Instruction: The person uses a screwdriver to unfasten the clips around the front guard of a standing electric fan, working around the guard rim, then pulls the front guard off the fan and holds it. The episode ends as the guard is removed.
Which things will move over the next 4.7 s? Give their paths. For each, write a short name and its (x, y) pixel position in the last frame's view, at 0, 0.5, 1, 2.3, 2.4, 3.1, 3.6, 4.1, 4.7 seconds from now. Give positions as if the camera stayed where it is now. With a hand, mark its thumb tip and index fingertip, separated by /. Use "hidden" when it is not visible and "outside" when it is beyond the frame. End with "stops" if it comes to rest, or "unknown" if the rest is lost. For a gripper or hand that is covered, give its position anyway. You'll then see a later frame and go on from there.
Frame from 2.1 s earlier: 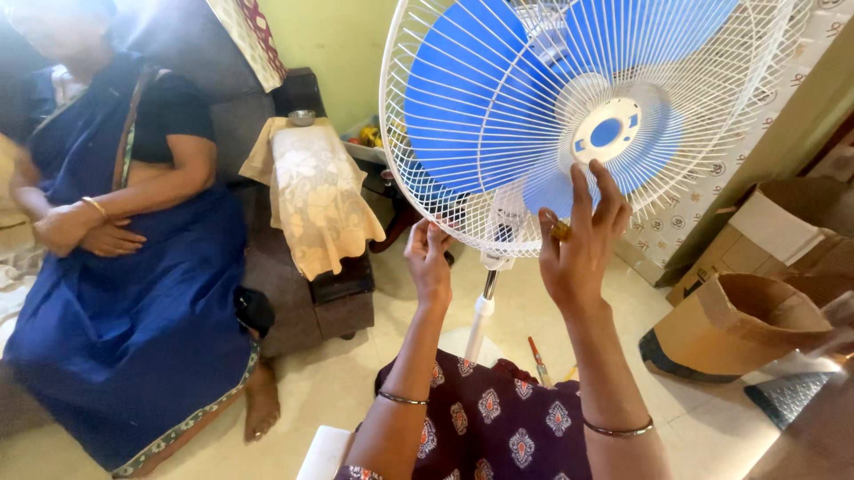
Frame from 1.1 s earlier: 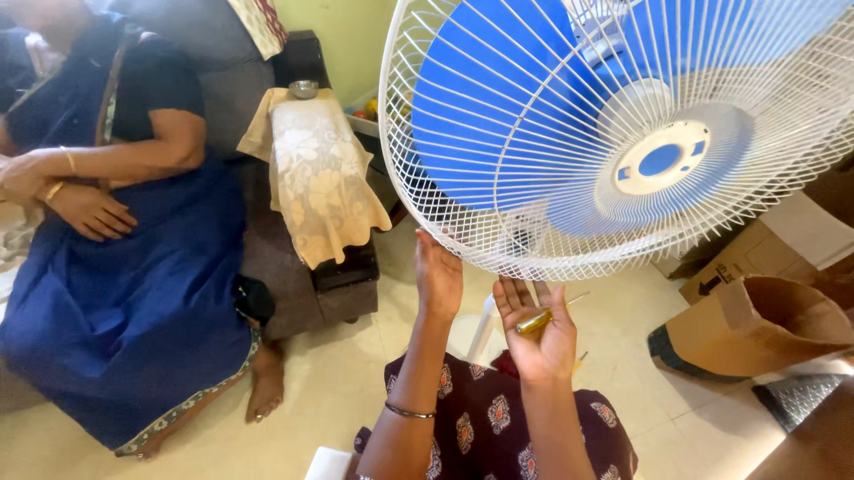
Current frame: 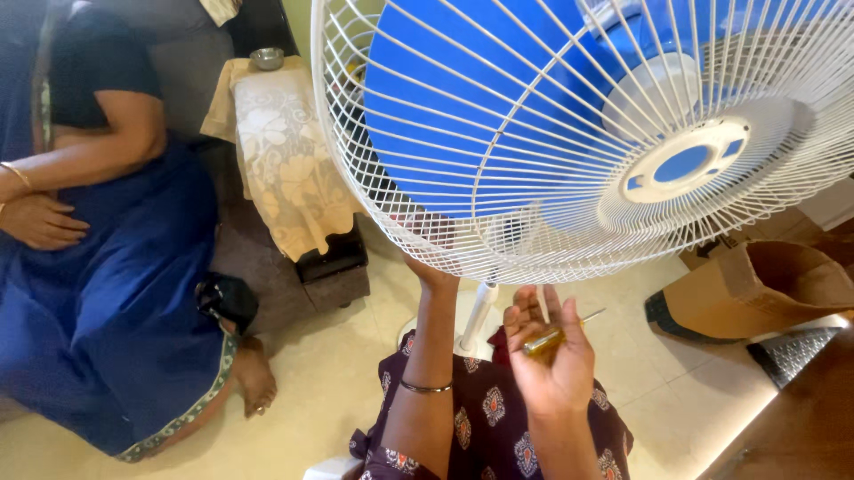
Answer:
yellow-handled screwdriver: (550, 339) (508, 336) (541, 346) hidden hidden outside outside outside outside
left hand: (397, 225)/(418, 204) (410, 217)/(432, 200) (405, 231)/(418, 210) outside outside outside outside outside outside
right hand: (570, 301)/(543, 288) (489, 314)/(522, 284) (524, 323)/(532, 294) unknown

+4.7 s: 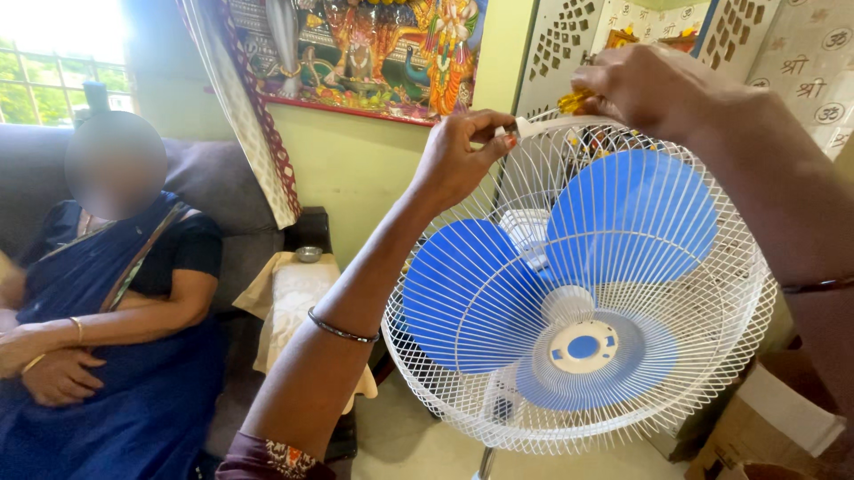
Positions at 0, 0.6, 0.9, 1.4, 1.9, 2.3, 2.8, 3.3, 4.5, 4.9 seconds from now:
yellow-handled screwdriver: (572, 103) (568, 102) (578, 104) (572, 108) (573, 110) (576, 109) (692, 239) (577, 347) (588, 387) (594, 392)
white wire front fan guard: (579, 301) (579, 301) (579, 301) (579, 301) (579, 301) (579, 301) (579, 301) (573, 300) (561, 313) (574, 317)
left hand: (511, 142)/(511, 126) (513, 140)/(513, 125) (516, 141)/(516, 126) (516, 143)/(516, 128) (517, 143)/(518, 128) (517, 145)/(518, 128) (503, 150)/(492, 140) (499, 152)/(507, 129) (479, 143)/(483, 166) (468, 165)/(478, 166)
right hand: (593, 114)/(588, 101) (601, 99)/(593, 86) (617, 93)/(582, 77) (594, 100)/(590, 93) (604, 99)/(605, 101) (596, 95)/(596, 83) (660, 241)/(664, 247) (557, 345)/(588, 309) (572, 365)/(591, 345) (577, 366)/(598, 347)

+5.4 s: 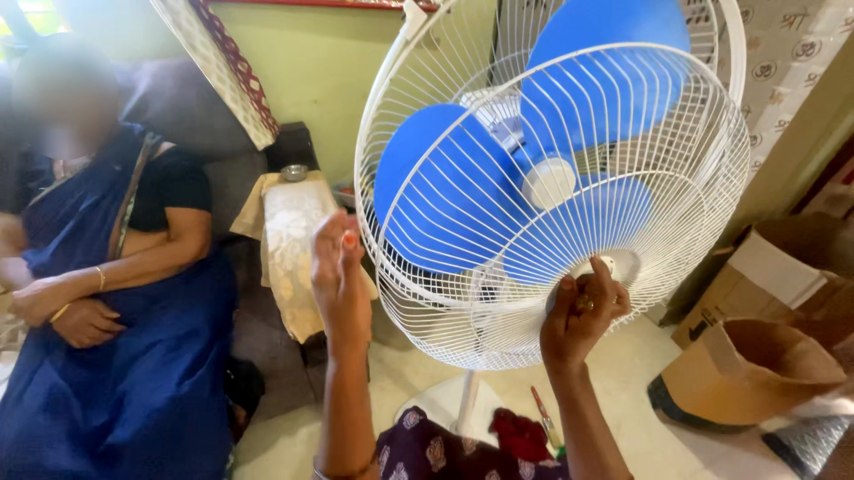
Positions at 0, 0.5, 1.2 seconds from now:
yellow-handled screwdriver: (583, 304) (605, 364) outside
white wire front fan guard: (560, 220) (570, 293) (639, 466)
left hand: (346, 239)/(346, 220) (398, 342)/(420, 347) outside
right hand: (570, 278)/(591, 260) (583, 347)/(601, 328) outside

